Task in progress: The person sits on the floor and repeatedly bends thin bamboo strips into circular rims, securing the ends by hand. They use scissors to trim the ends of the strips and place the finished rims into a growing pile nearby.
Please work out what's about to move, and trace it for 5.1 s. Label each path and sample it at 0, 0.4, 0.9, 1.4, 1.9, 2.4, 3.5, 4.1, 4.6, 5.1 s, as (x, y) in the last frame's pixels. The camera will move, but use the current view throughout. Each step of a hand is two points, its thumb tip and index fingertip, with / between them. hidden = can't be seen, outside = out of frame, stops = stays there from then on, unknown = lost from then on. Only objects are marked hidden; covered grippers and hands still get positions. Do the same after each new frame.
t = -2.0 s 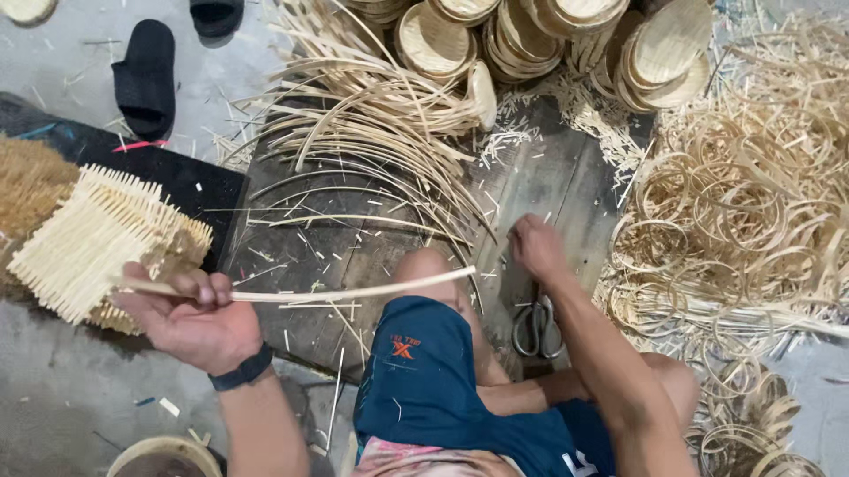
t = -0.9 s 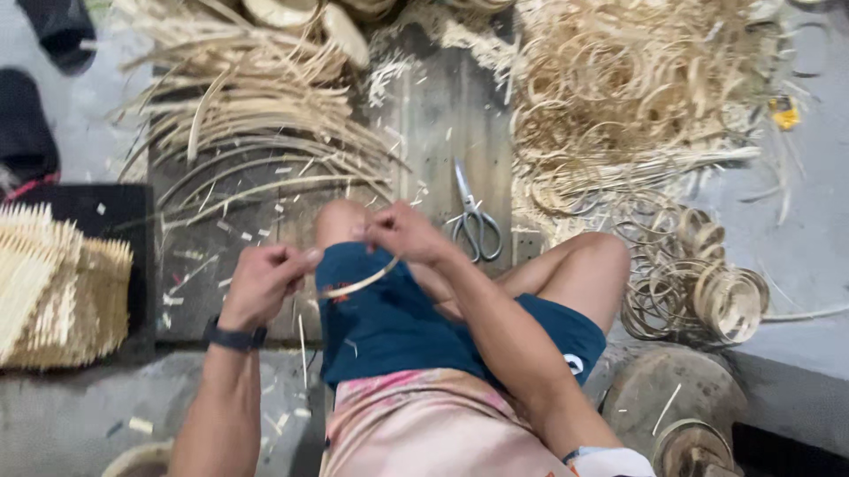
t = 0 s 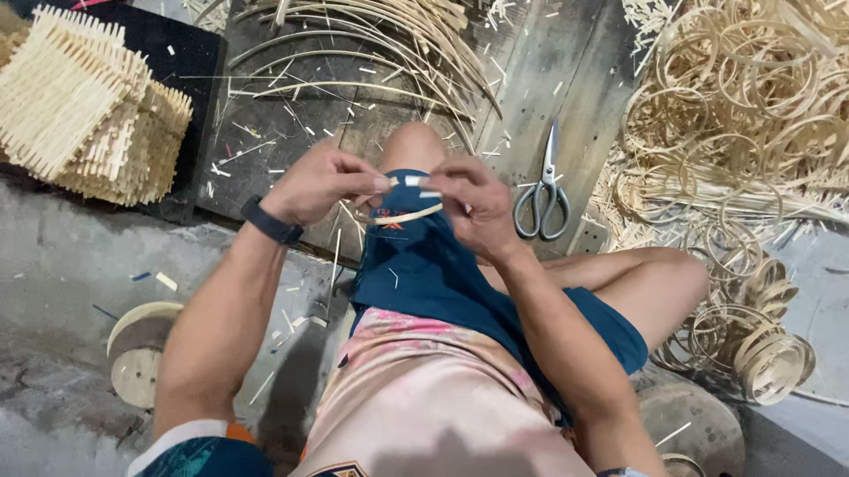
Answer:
bamboo rim strip: (406, 201) (399, 208) (415, 208) (416, 218) (447, 172) (457, 184) (519, 209) (494, 172) (559, 241) (525, 150)
thin bamboo binding strip: hidden (510, 189) (484, 193) (459, 208) (457, 197) (458, 213) (537, 202) hidden hidden hidden
left hand: (384, 186)/(387, 190) (405, 191)/(390, 205) (405, 200)/(406, 209) (405, 213)/(404, 225) (428, 198)/(436, 205) (438, 208)/(444, 215) (481, 208)/(484, 222) (485, 209)/(489, 205) (525, 262)/(518, 271) (504, 167)/(515, 178)
right hand: (442, 195)/(426, 184) (437, 213)/(401, 200) (427, 205)/(423, 193) (433, 218)/(416, 206) (461, 205)/(464, 202) (464, 220)/(468, 220) (530, 227)/(531, 218) (513, 229)/(523, 215) (538, 201)/(530, 207) (502, 209)/(513, 195)

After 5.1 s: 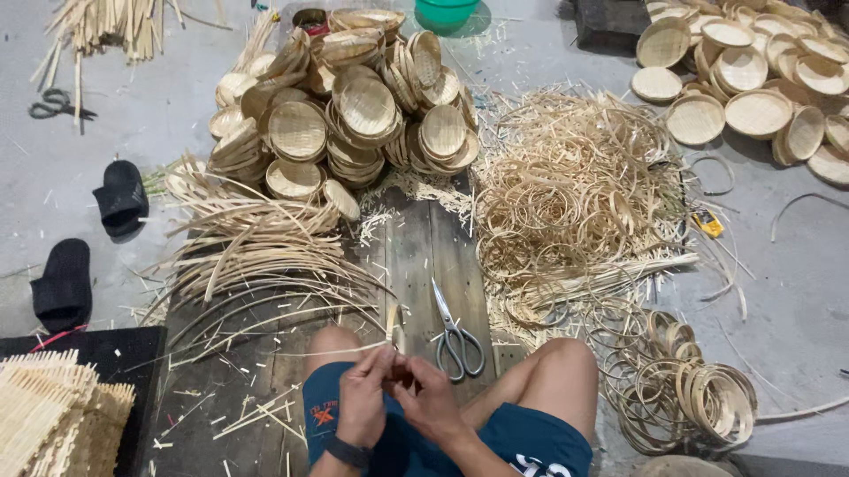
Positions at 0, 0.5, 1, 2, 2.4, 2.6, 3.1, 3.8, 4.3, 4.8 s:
bamboo rim strip: (391, 334) (354, 337) (413, 357) (406, 345) (377, 365) (390, 388) (353, 393) (387, 412) (357, 381) (350, 369)
thin bamboo binding strip: hidden hidden hidden hidden (407, 349) (399, 353) (379, 364) (348, 380) (320, 375) (329, 368)
left hand: (384, 352)/(398, 357) (312, 329)/(327, 324) (419, 383)/(422, 379) (400, 361)/(404, 362) (363, 378)/(354, 367) (346, 391)/(353, 399) (367, 389)/(373, 389) (380, 375)/(375, 389) (332, 358)/(325, 360) (326, 385)/(326, 371)
right hand: (395, 383)/(397, 368) (503, 341)/(501, 340) (419, 374)/(424, 368) (414, 377)/(410, 373) (356, 380)/(343, 377) (351, 402)/(351, 393) (364, 406)/(365, 401) (390, 376)/(389, 371) (402, 353)/(397, 348) (339, 382)/(344, 403)

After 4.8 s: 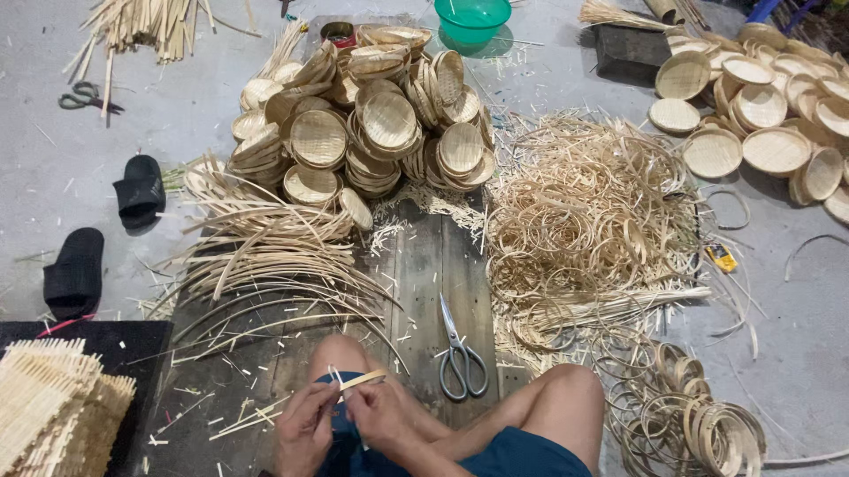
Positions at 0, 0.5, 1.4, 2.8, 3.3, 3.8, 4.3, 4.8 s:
bamboo rim strip: (358, 383) (351, 384) (335, 373) (368, 326) (376, 372) (423, 454) (435, 469) (425, 379)
gray-handled metal scissors: (456, 350) (456, 350) (449, 360) (441, 401) (462, 360) (459, 354) stops
thin bamboo binding strip: (337, 380) (339, 414) (358, 387) (431, 280) stops
left hand: (335, 398)/(336, 384) (328, 394)/(328, 382) (301, 373)/(306, 375) (376, 348)/(376, 339) (354, 360)/(364, 369) (413, 387)/(419, 399) (409, 361)/(406, 414) (392, 344)/(404, 358)
right hand: (347, 396)/(350, 417) (349, 452)/(353, 443) (438, 382)/(450, 372) (441, 426)/(460, 421) (457, 376)/(468, 363) (415, 414)/(419, 398) (417, 416)/(415, 405) (473, 349)/(459, 365)

